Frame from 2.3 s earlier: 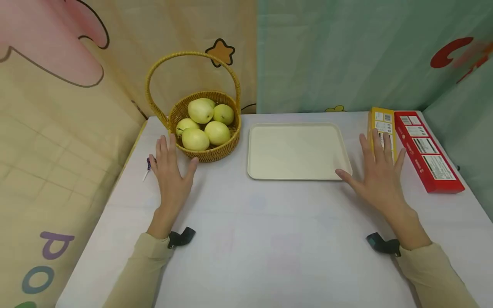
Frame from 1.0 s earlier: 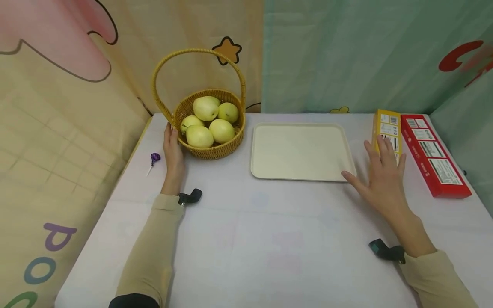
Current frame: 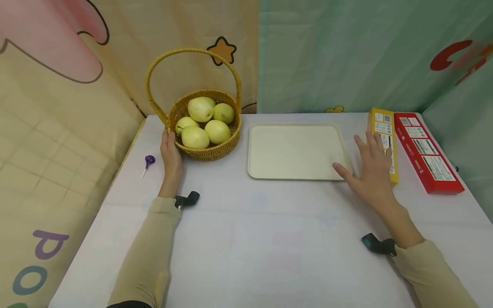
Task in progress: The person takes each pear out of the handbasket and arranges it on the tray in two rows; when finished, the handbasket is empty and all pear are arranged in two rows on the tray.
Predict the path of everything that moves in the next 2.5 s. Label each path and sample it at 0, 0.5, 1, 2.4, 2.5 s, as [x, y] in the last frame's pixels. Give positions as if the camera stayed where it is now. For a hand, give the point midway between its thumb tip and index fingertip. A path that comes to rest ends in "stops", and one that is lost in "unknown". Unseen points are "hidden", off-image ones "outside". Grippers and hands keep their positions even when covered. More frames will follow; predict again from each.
right hand: [344, 151] [307, 140] [266, 131] [203, 104] [201, 103]

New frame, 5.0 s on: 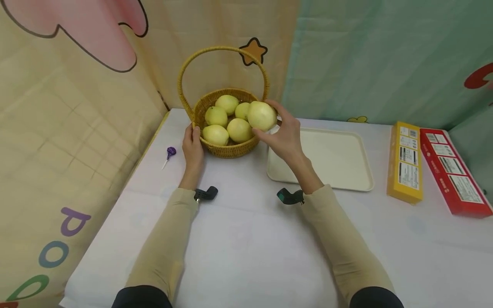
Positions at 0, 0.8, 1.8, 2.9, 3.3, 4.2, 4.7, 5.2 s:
yellow-green pear: [262, 115] [284, 119] [281, 130] stops
right hand: [258, 115] [280, 115] [280, 125] [284, 124] [281, 126] [285, 120] [268, 113] [240, 116]

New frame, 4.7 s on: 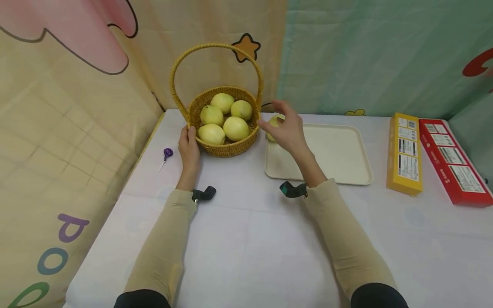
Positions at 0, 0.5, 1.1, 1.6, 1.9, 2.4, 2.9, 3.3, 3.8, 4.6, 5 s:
yellow-green pear: [236, 128] [236, 128] [234, 127] [232, 128] [232, 127] [234, 120] [249, 109] [280, 111] [312, 120] [312, 126] [302, 125]
right hand: [263, 110] [235, 115] [229, 127] [228, 126] [228, 127] [230, 119] [246, 106] [278, 107] [311, 114] [316, 118] [312, 114]

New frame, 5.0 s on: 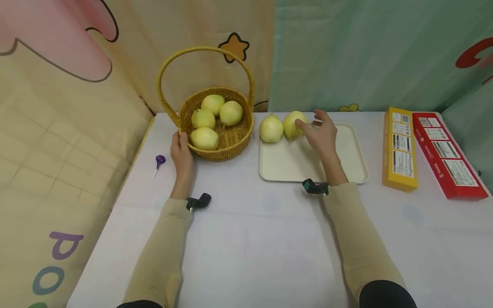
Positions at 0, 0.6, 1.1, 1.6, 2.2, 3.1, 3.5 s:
yellow-green pear: [295, 125] [305, 124] [305, 123] [302, 127] stops
right hand: [305, 113] [303, 119] [306, 114] [300, 101] [245, 117] [201, 134] [201, 142]

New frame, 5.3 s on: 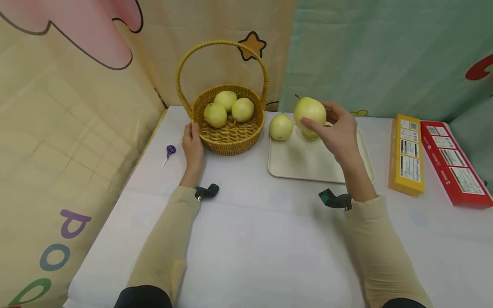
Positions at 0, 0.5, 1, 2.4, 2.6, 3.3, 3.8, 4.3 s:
yellow-green pear: [310, 114] [348, 119] [352, 130] [357, 130] stops
right hand: [309, 110] [351, 114] [356, 123] [366, 101] [361, 99] [286, 105] [243, 105] [238, 98]

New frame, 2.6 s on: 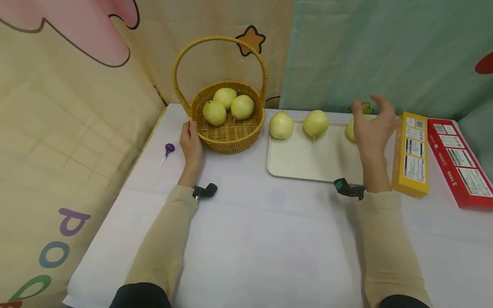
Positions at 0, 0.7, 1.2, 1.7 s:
right hand: [364, 96] [285, 103] [241, 103] [236, 96]

